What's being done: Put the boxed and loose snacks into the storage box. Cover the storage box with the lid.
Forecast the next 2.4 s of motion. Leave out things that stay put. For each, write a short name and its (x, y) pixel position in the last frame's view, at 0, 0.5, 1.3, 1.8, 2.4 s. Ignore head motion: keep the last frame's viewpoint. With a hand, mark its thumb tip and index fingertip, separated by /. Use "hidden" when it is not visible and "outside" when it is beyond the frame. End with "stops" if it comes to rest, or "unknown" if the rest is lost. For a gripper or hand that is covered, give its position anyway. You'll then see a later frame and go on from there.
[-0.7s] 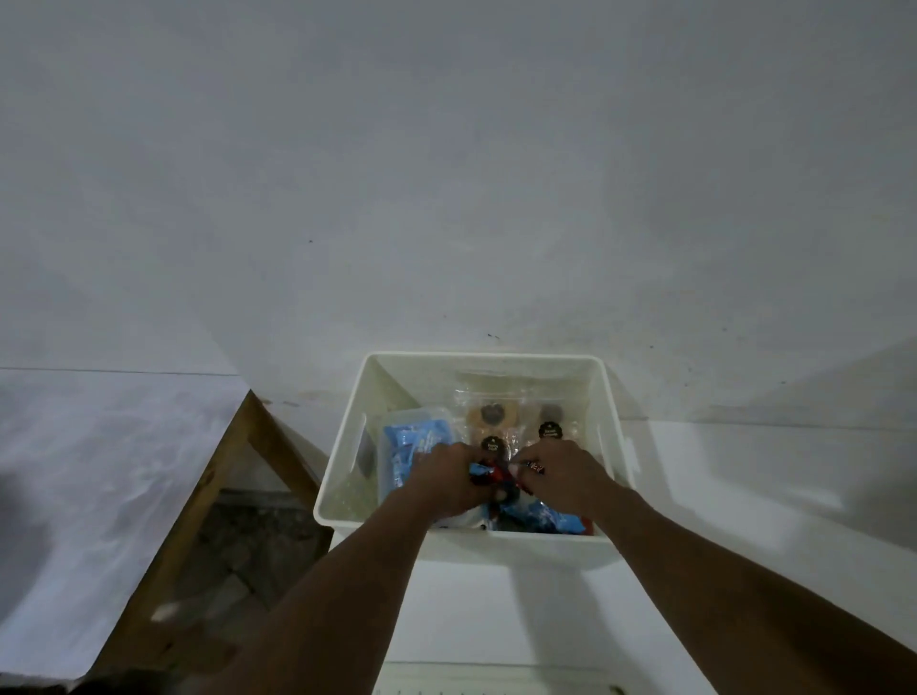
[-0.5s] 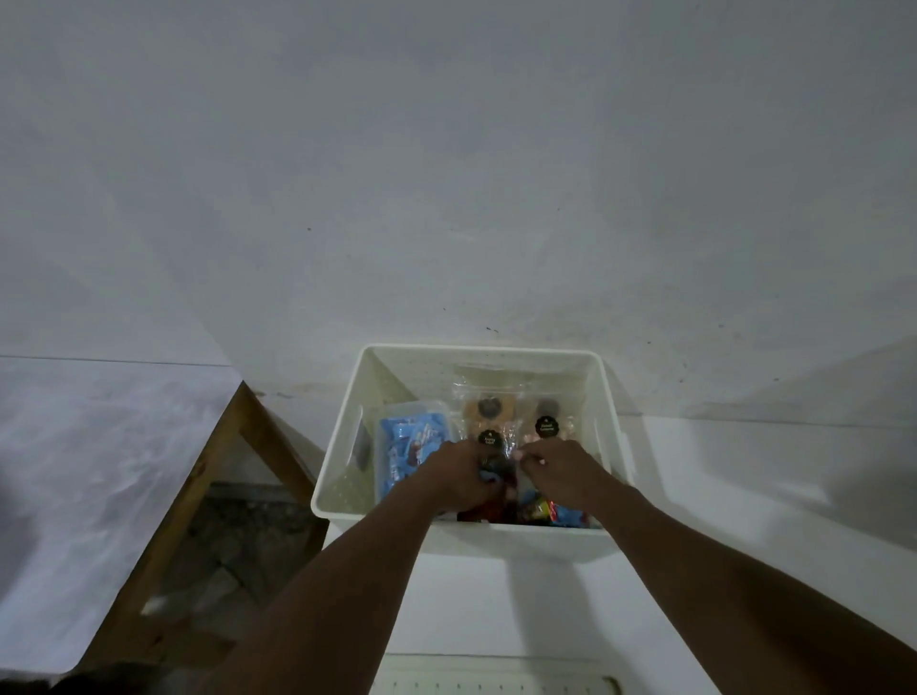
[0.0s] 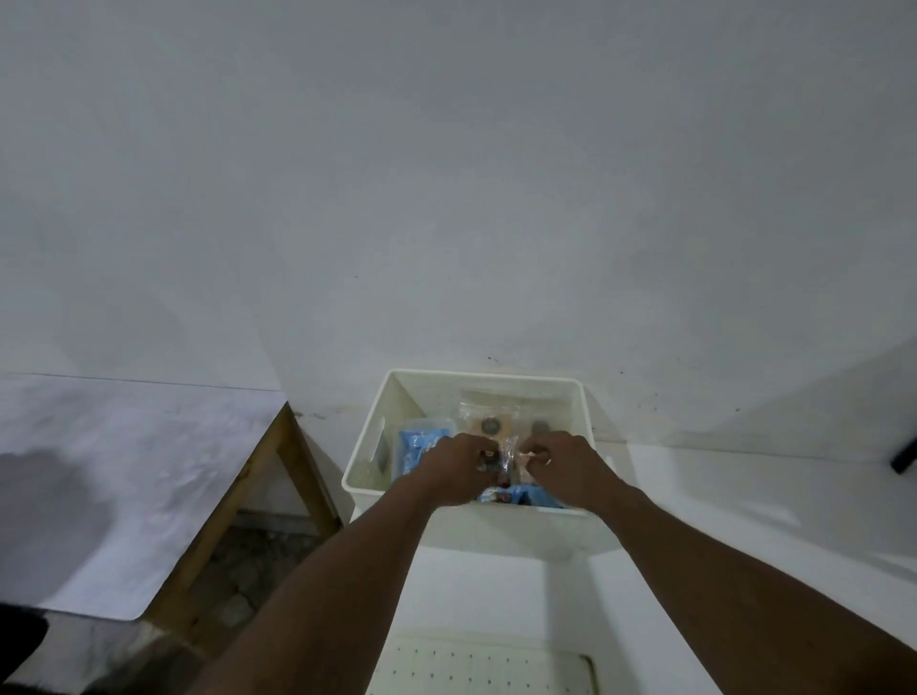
white perforated lid: (484, 672) (484, 672) outside (477, 528) (489, 459)
left hand: (506, 476)/(501, 464) outside/(462, 672) outside (415, 688)/(336, 608) (417, 468)/(379, 439)
right hand: (533, 461)/(521, 458) outside outside (623, 648)/(636, 610) (558, 470)/(572, 453)

